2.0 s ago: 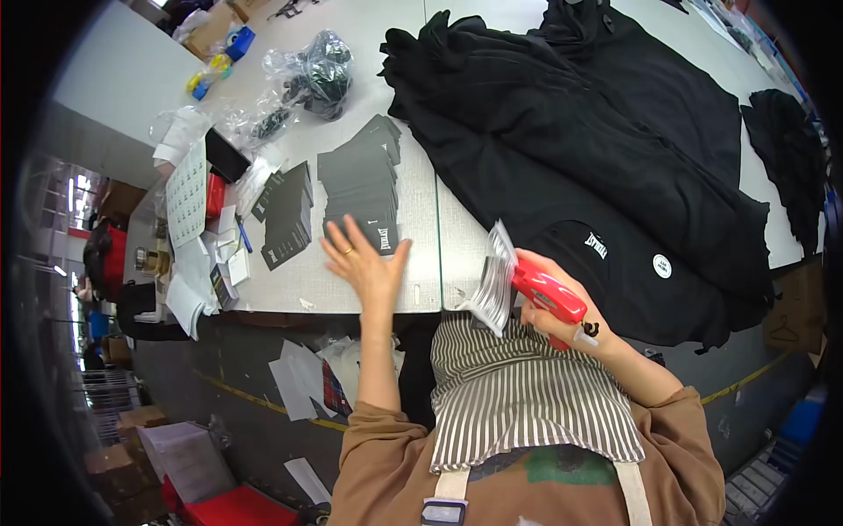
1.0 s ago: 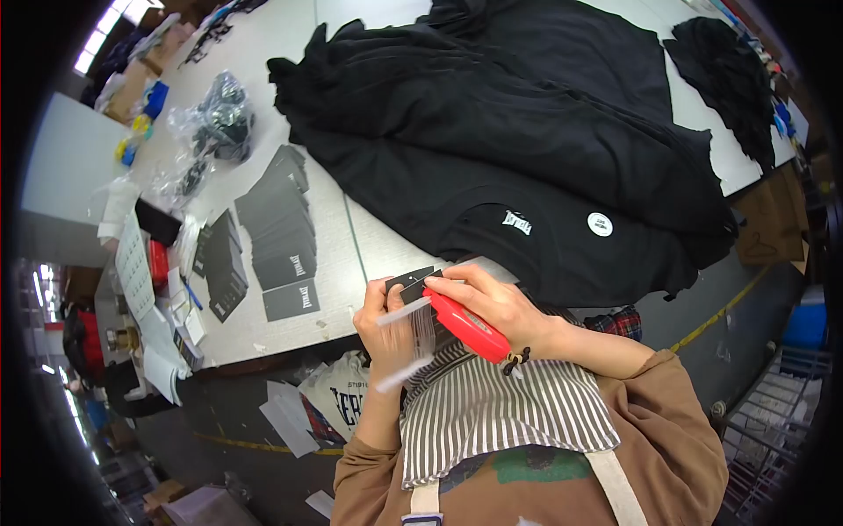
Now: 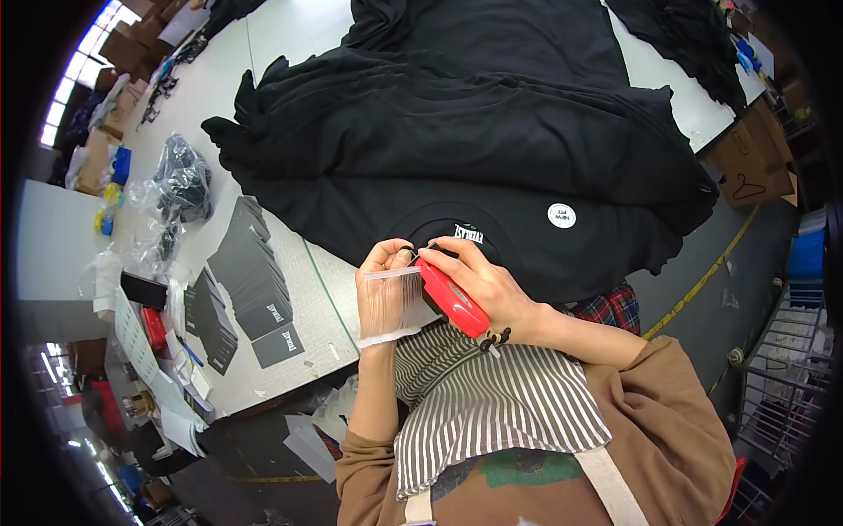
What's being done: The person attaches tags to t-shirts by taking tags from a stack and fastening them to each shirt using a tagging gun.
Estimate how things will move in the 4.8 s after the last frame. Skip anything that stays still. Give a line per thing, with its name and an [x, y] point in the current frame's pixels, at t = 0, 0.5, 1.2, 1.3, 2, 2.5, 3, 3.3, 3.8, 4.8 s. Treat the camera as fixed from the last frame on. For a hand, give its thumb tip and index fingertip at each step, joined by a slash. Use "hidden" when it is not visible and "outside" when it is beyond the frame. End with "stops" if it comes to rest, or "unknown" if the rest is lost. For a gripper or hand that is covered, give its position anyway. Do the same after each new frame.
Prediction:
red tagging gun: [452, 299] [460, 274] [529, 352] [545, 379] [550, 78] [478, 341] [359, 383] [349, 371] [397, 317] [412, 361]
dark printed hang tag: [429, 297] [438, 299] [446, 281] [497, 263] hidden hidden hidden hidden hidden hidden
grey logo hang tag: hidden hidden [452, 285] [502, 268] hidden hidden hidden hidden hidden hidden
dark printed hang tag: hidden hidden hidden hidden hidden [233, 349] [302, 367] [313, 361] [364, 338] [356, 327]
grey logo hang tag: [278, 346] [278, 346] [278, 346] [278, 346] [278, 346] [278, 346] [278, 346] [278, 346] [282, 369] [386, 372]
black t-shirt: [481, 208] [482, 207] [503, 220] [513, 212] [464, 114] hidden hidden hidden hidden hidden
left hand: [409, 253]/[411, 248] [416, 272]/[416, 262] [427, 237]/[429, 248] [443, 230]/[447, 239] [375, 310]/[383, 299] [226, 357]/[221, 371] [283, 361]/[288, 362] [306, 359]/[313, 363] [283, 369]/[253, 392] [355, 343]/[358, 337]
right hand: [450, 299]/[428, 253] [455, 295]/[430, 247] [558, 332]/[531, 308] [577, 347]/[554, 328] [535, 44]/[518, 66] [478, 370]/[453, 349] [374, 386]/[312, 362] [358, 375]/[304, 347] [397, 347]/[361, 304] [408, 347]/[364, 323]

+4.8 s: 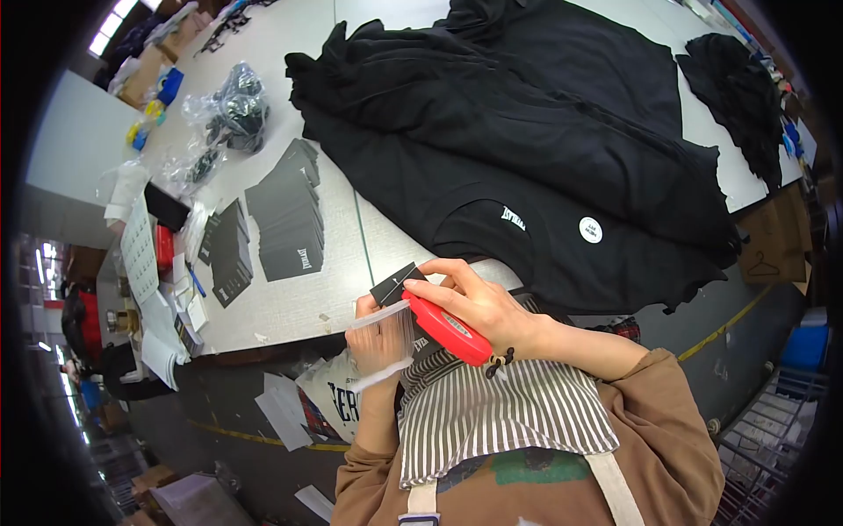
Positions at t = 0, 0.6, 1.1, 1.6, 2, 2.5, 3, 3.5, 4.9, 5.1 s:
red tagging gun: [448, 329] [565, 251] [587, 226] [588, 236] [568, 231] [507, 254] [521, 229] [601, 264] [668, 154] [616, 332]
dark printed hang tag: [396, 284] [505, 268] [539, 242] [539, 245] [502, 250] [483, 248] [491, 260] [444, 267] hidden hidden
grey logo hang tag: [411, 338] hidden hidden hidden hidden hidden hidden [448, 272] hidden hidden
black t-shirt: [529, 206] [529, 206] [529, 206] [529, 206] [529, 206] [549, 176] [553, 181] [582, 191] [590, 126] hidden
left hand: [391, 300]/[394, 296] [470, 242]/[477, 237] [494, 225]/[489, 205] [493, 233]/[492, 218] [478, 209]/[485, 203] [470, 198]/[474, 197] [463, 225]/[466, 210] [426, 229]/[429, 241] [461, 168]/[474, 164] [432, 194]/[443, 191]
right hand: [444, 316]/[414, 278] [553, 270]/[534, 218] [580, 236]/[556, 205] [593, 240]/[563, 202] [546, 255]/[527, 203] [505, 260]/[496, 200] [515, 256]/[499, 203] [594, 292]/[577, 255] [660, 155]/[641, 144] [620, 359]/[594, 342]

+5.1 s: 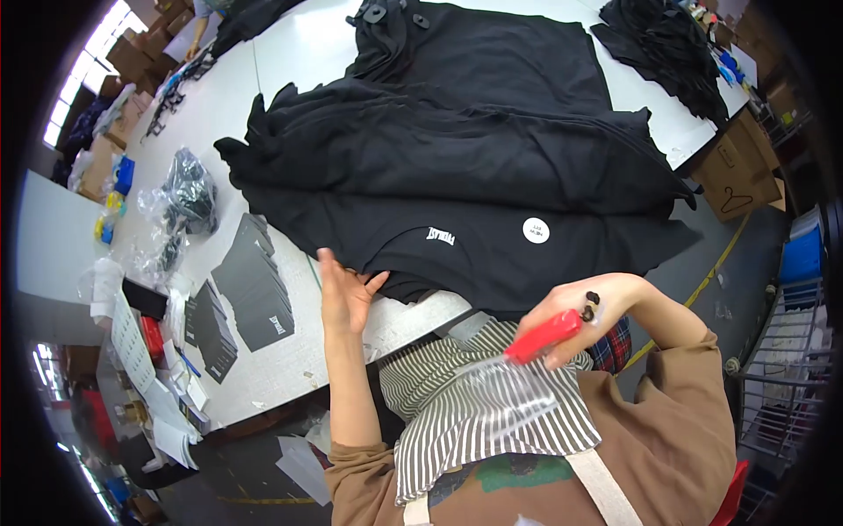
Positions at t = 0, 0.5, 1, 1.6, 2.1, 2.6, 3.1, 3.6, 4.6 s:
red tagging gun: [544, 337] [426, 282] [370, 340] [356, 368] [340, 340] [386, 347] [388, 366] [423, 314] [411, 276]
dark printed hang tag: hidden [224, 359] [224, 359] [267, 376] [307, 372] [359, 365] [349, 369] [397, 331] [394, 281]
grey logo hang tag: hidden [266, 334] [266, 334] [266, 334] [266, 334] [266, 334] [308, 344] [395, 336] hidden
black t-shirt: [461, 221] [461, 221] [461, 221] [461, 221] [461, 221] [461, 221] [461, 221] [461, 221] [445, 209]
left hand: [354, 253]/[364, 247] [225, 365]/[222, 371] [224, 366]/[220, 379] [258, 361]/[264, 364] [289, 342]/[297, 341] [258, 319]/[228, 325] [274, 345]/[279, 345] [363, 303]/[367, 304] [379, 249]/[382, 244]
right hand: [555, 361]/[524, 350] [409, 297]/[398, 296] [368, 361]/[354, 349] [368, 382]/[315, 358] [349, 366]/[300, 332] [391, 368]/[347, 335] [394, 376]/[345, 348] [414, 330]/[383, 282] [413, 291]/[389, 242]

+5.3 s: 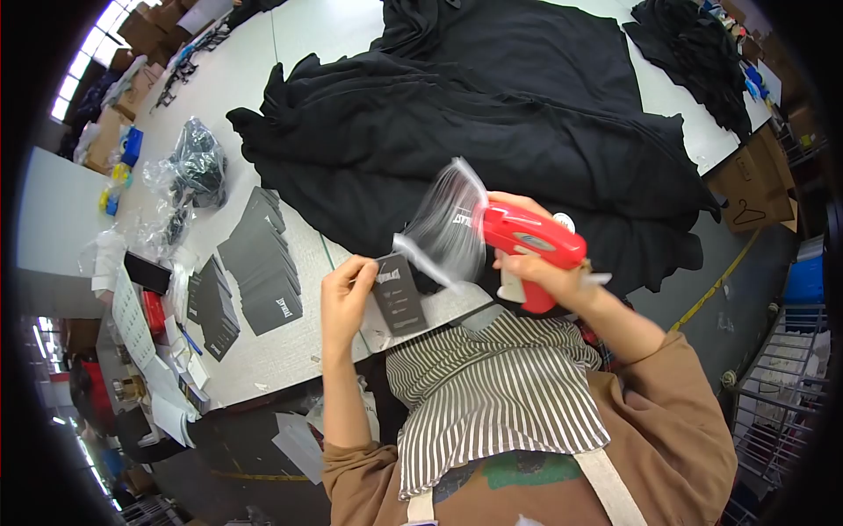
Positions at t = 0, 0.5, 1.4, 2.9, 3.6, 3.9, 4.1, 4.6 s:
red tagging gun: [532, 243] [536, 378] [520, 337] [361, 369] [395, 276] [401, 300] [401, 316] [416, 355]
dark printed hang tag: [399, 295] [443, 224] hidden hidden hidden hidden hidden hidden
dark printed hang tag: hidden hidden hidden [312, 352] [332, 300] [345, 328] [349, 346] [350, 360]
grey logo hang tag: hidden hidden [275, 314] [275, 314] [275, 314] [275, 314] [274, 315] [300, 326]
dark printed hang tag: hidden hidden hidden hidden [264, 358] [225, 358] stops
black t-shirt: [485, 193] [517, 227] hidden hidden hidden hidden hidden hidden
left hand: [375, 269]/[380, 277] [419, 230]/[427, 231] [266, 327]/[272, 324] [301, 345]/[311, 360] [228, 356]/[245, 355] [248, 329]/[235, 332] [267, 325]/[250, 326] [284, 331]/[283, 332]
right hand: [489, 282]/[465, 230] [566, 361]/[538, 334] [518, 362]/[502, 342] [370, 371]/[319, 341] [383, 308]/[366, 262] [387, 321]/[366, 269] [393, 341]/[364, 292] [415, 370]/[366, 345]

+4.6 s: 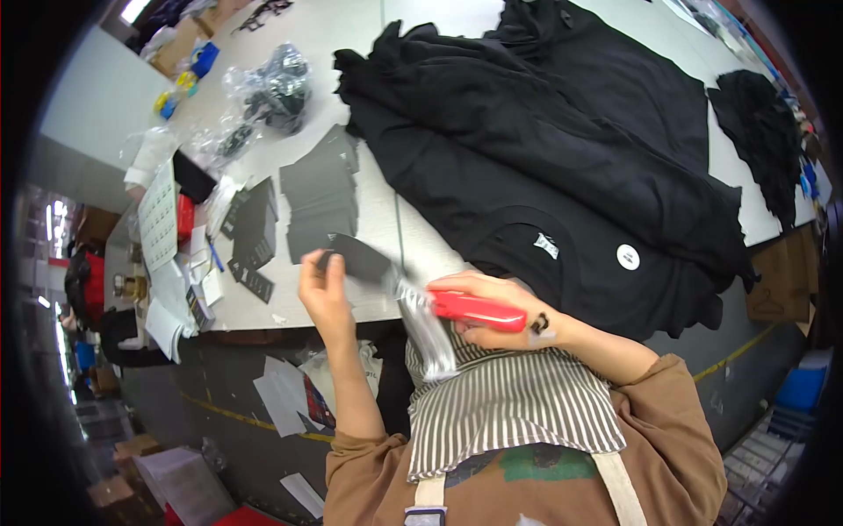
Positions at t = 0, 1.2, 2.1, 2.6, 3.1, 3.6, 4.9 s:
red tagging gun: [478, 310] [522, 292] [541, 269] [567, 339] [593, 354] [596, 369] [597, 356]
dark printed hang tag: [411, 300] [501, 279] [515, 284] [512, 267] [523, 263] [533, 262] hidden
grey logo hang tag: [360, 258] hidden hidden [517, 271] [525, 267] [535, 265] hidden
black t-shirt: [564, 231] [566, 218] [566, 219] [575, 230] [605, 229] [606, 232] hidden
left hand: [338, 259]/[336, 260] [494, 239]/[497, 233] [484, 259]/[487, 249] [484, 217]/[486, 235] [521, 232]/[524, 241] [522, 219]/[525, 227] [248, 276]/[248, 283]
right hand: [468, 328]/[438, 287] [515, 296]/[516, 244] [527, 296]/[523, 245] [584, 340]/[577, 312] [626, 347]/[608, 322] [633, 357]/[615, 340] [586, 381]/[566, 333]

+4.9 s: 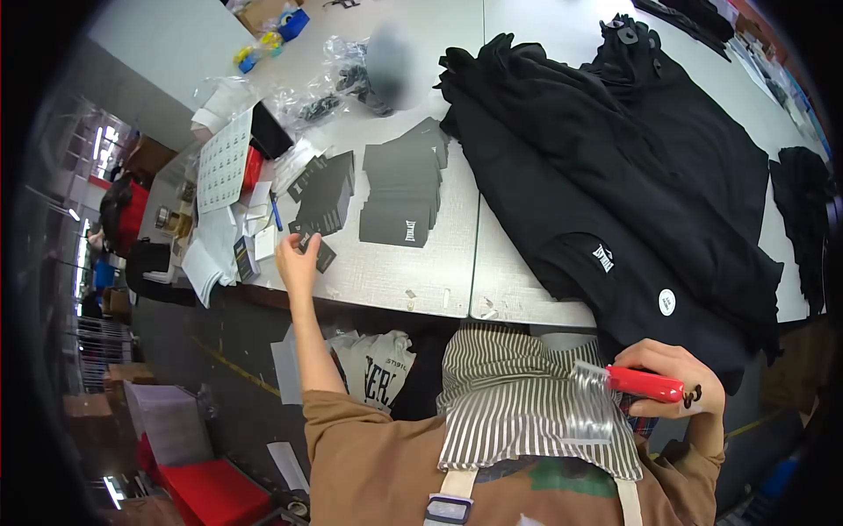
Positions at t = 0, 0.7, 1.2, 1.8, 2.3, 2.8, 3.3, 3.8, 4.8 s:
red tagging gun: [644, 384] [495, 313] [565, 297] [527, 325] [586, 301] [585, 316] [571, 290] [581, 282] [603, 394]
dark printed hang tag: [316, 252] [451, 281] [509, 292] [508, 255] [573, 300] [581, 278] [571, 277] [574, 290] [624, 280]
grey logo hang tag: [393, 229] [393, 229] [377, 229] [477, 299] hidden hidden hidden hidden [611, 282]
black t-shirt: [624, 252] [624, 252] [624, 252] [624, 252] [624, 252] [622, 243] [627, 237] [628, 237] [652, 263]
left hand: [308, 240]/[306, 247] [458, 293]/[457, 288] [392, 239]/[347, 227] [466, 258]/[464, 255] [520, 258]/[520, 254] [558, 248]/[558, 247] [554, 236]/[556, 235] [549, 254]/[551, 241] [595, 232]/[593, 246]
right hand: [629, 405]/[623, 358] [492, 318]/[481, 260] [547, 319]/[538, 263] [520, 323]/[513, 279] [563, 320]/[571, 261] [573, 321]/[584, 269] [564, 297]/[576, 247] [569, 295]/[581, 248] [630, 395]/[626, 362]

